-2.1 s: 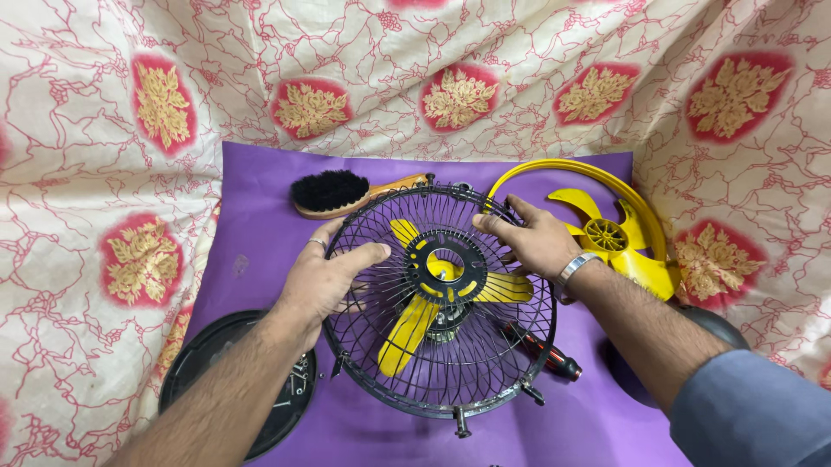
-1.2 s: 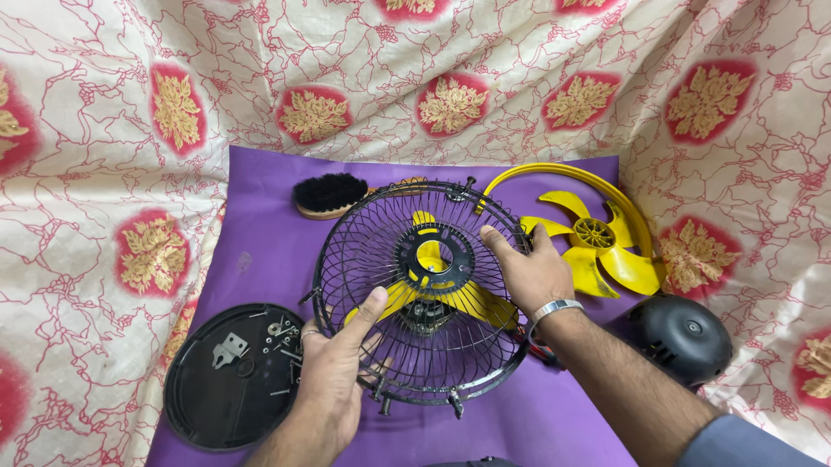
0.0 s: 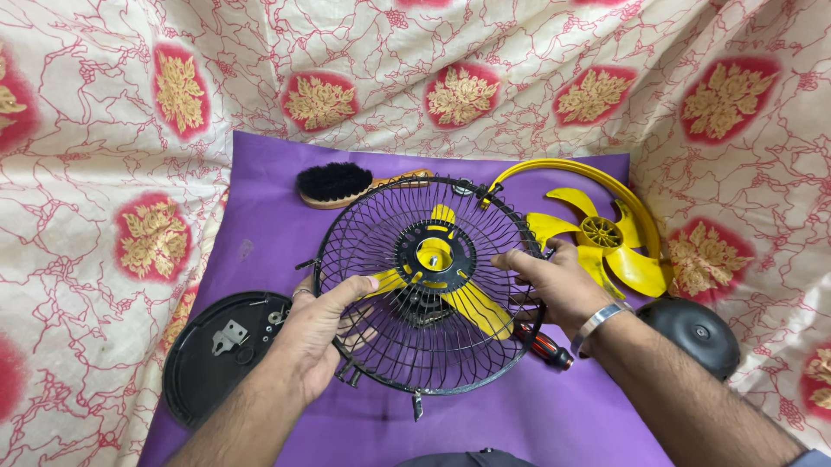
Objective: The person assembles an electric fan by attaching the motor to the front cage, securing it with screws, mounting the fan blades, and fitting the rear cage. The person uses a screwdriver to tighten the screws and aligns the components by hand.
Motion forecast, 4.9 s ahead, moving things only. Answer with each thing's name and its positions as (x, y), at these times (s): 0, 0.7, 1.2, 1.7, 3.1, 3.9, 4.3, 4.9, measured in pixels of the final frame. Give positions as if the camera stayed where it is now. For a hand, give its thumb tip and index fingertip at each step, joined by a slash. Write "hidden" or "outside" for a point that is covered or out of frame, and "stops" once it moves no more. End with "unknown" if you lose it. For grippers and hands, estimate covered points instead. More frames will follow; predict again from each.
left hand: (371, 277)/(333, 267) (358, 289)/(305, 272) (351, 287)/(297, 272) (360, 287)/(324, 260) (364, 285)/(339, 267) (371, 282)/(339, 259) (368, 278)/(336, 256) (382, 232)/(290, 191)
right hand: (496, 262)/(539, 242) (548, 242)/(525, 249) (542, 237)/(515, 241) (552, 252)/(530, 254) (546, 270)/(526, 262) (555, 252)/(525, 264) (548, 264)/(548, 273) (555, 281)/(553, 286)

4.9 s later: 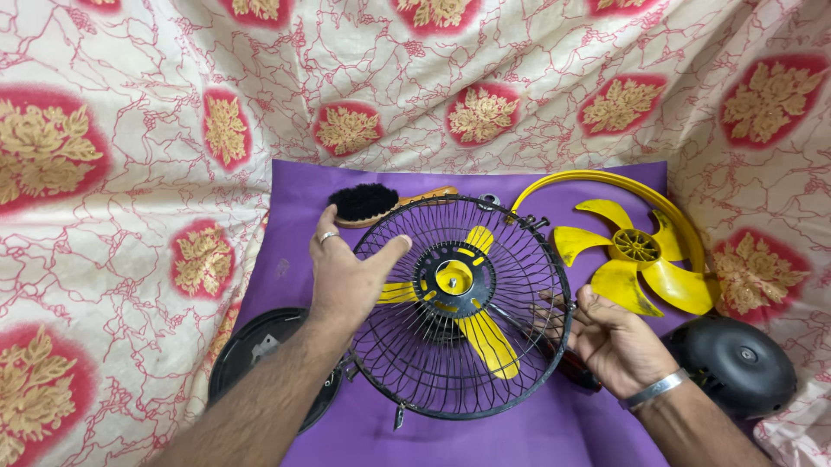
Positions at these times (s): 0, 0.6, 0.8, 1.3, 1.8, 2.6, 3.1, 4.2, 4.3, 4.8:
left hand: (407, 245)/(326, 207) (340, 309)/(362, 306) (335, 260)/(359, 269) (394, 278)/(373, 262) (394, 294)/(375, 268) (398, 350)/(343, 300) (369, 326)/(376, 315) (342, 299)/(370, 305) (344, 298)/(373, 302) (352, 292)/(364, 296)
right hand: (586, 296)/(584, 302) (580, 277)/(561, 279) (564, 272)/(536, 280) (562, 274)/(551, 280) (456, 211)/(476, 170) (461, 206)/(473, 190) (464, 211)/(474, 194) (466, 220)/(480, 203) (467, 220)/(482, 204) (468, 234)/(488, 201)

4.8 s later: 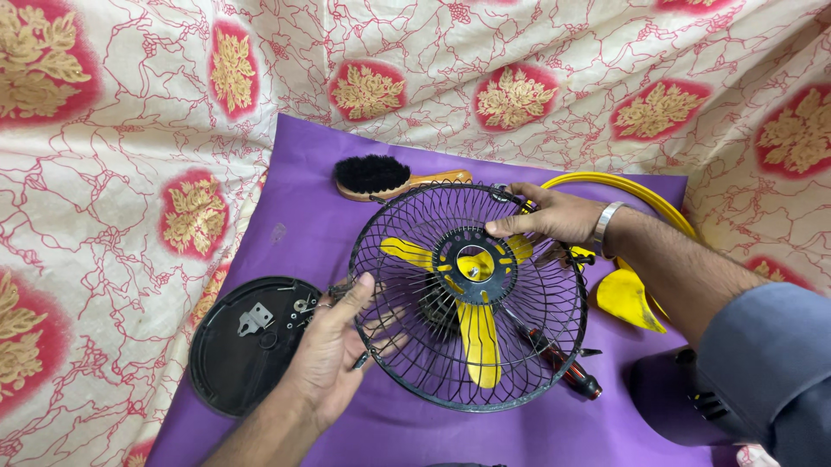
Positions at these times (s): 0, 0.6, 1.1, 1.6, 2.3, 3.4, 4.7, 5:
left hand: (363, 274)/(371, 278) (406, 214)/(394, 205) (410, 239)/(389, 216) (344, 299)/(375, 302) (358, 334)/(373, 306) (418, 322)/(408, 310) (449, 352)/(450, 340) (447, 351)/(449, 342)
right hand: (490, 228)/(509, 193) (494, 229)/(514, 195) (489, 230)/(509, 196) (496, 232)/(520, 196) (502, 233)/(519, 207) (512, 246)/(555, 229) (515, 416)/(505, 428) (510, 415)/(503, 434)

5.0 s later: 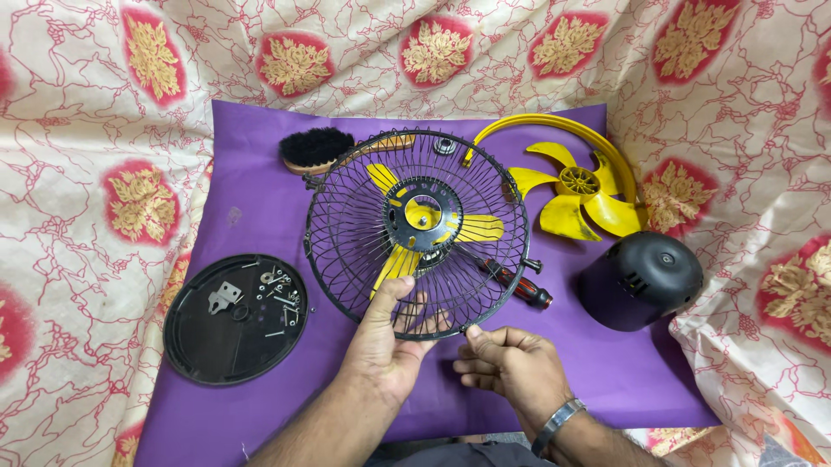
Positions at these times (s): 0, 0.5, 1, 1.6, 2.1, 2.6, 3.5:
left hand: (406, 282)/(410, 278) (422, 281)/(419, 280) (407, 267)/(417, 273) (382, 261)/(393, 271) (355, 231)/(310, 246) (357, 235)/(322, 238) (349, 293)/(353, 274)
right hand: (473, 328)/(472, 346) (477, 325)/(472, 304) (477, 316)/(471, 282) (553, 231)/(546, 236) (524, 209)/(517, 212) (517, 215)/(497, 217) (485, 205)/(467, 210)

